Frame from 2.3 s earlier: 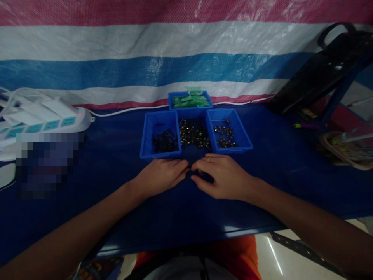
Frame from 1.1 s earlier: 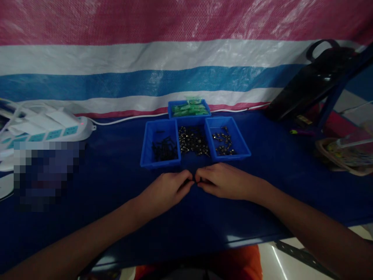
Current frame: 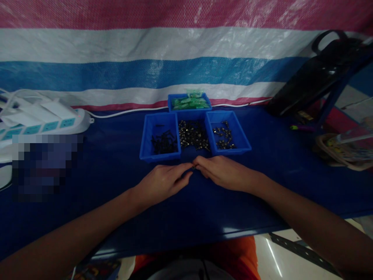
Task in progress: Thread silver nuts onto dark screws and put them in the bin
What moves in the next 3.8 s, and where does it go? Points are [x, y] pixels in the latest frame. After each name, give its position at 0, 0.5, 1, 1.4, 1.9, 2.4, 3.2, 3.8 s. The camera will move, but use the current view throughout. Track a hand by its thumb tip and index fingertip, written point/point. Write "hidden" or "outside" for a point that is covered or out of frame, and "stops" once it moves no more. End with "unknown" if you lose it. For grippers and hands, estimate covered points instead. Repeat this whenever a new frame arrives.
left hand: [190, 176]/[194, 167] [189, 174]/[191, 169] [189, 174]/[189, 170] [190, 176]/[193, 173] [190, 175]/[190, 174] [190, 174]/[191, 171] [188, 174]/[185, 176] [188, 174]/[184, 175]
right hand: [199, 170]/[199, 173] [199, 171]/[200, 171] [199, 171]/[201, 172] [197, 172]/[200, 173] [197, 175]/[201, 175] [201, 173]/[201, 173] [198, 177]/[197, 174] [198, 179]/[196, 175]

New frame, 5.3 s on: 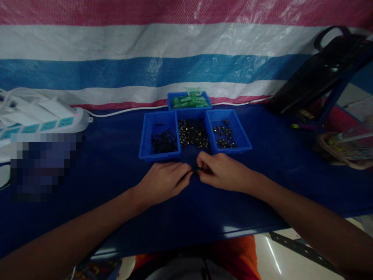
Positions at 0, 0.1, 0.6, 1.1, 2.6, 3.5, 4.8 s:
right hand: [201, 174]/[201, 170] [201, 175]/[201, 171] [198, 174]/[199, 170] [195, 173]/[196, 171] [196, 178]/[194, 168] [198, 170]/[200, 171] [196, 177]/[200, 169]

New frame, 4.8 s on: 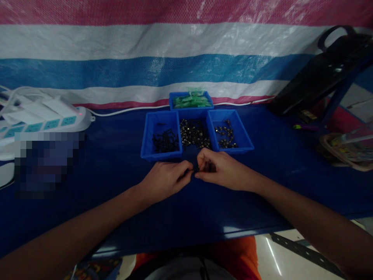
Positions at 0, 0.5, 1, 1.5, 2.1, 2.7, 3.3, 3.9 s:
right hand: [198, 177]/[201, 169] [197, 181]/[200, 178] [205, 172]/[204, 174] [204, 174]/[205, 176] [195, 179]/[195, 174] [198, 175]/[199, 174] [201, 174]/[204, 175] [201, 171]/[200, 169]

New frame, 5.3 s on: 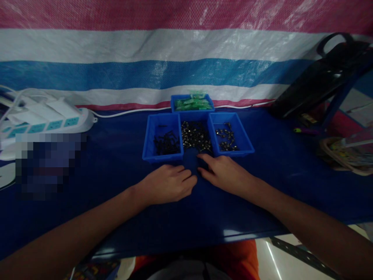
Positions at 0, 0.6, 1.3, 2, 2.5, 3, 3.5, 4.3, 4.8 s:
silver nut: hidden hidden hidden hidden [205, 160] [201, 166] [196, 173] stops
left hand: [192, 186]/[192, 182] [190, 182]/[189, 179] [190, 178]/[188, 176] [190, 179]/[188, 177] [189, 179]/[187, 177] [189, 178]/[187, 176] [191, 176]/[188, 171] [191, 178]/[189, 175] [190, 177]/[187, 175]
right hand: [201, 169]/[197, 157] [203, 164]/[203, 158] [206, 163]/[207, 155] [212, 165]/[212, 159] [208, 164]/[211, 164] [212, 164]/[217, 164] [201, 175]/[203, 175] stops

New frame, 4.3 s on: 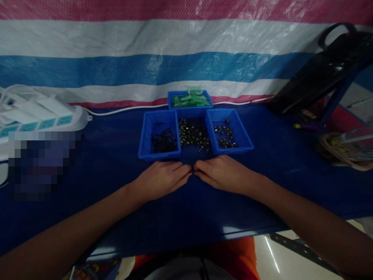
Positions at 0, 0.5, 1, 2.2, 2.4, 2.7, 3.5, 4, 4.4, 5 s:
left hand: [189, 176]/[187, 173] [188, 175]/[185, 174] [189, 177]/[190, 174] [190, 176]/[190, 172] [189, 175]/[185, 174] [189, 175]/[184, 176] [189, 181]/[192, 179] [188, 174]/[191, 169] [190, 173]/[189, 169] [189, 173]/[188, 170]

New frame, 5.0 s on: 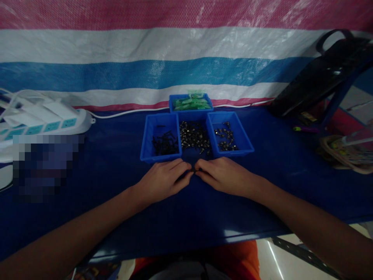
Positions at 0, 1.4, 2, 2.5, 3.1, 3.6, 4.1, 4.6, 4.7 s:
left hand: [190, 176]/[189, 173] [189, 178]/[185, 179] [192, 177]/[190, 173] [191, 180]/[191, 175] [188, 177]/[186, 178] [188, 174]/[189, 172] [191, 177]/[191, 171] [189, 179]/[184, 180] [190, 180]/[185, 181]

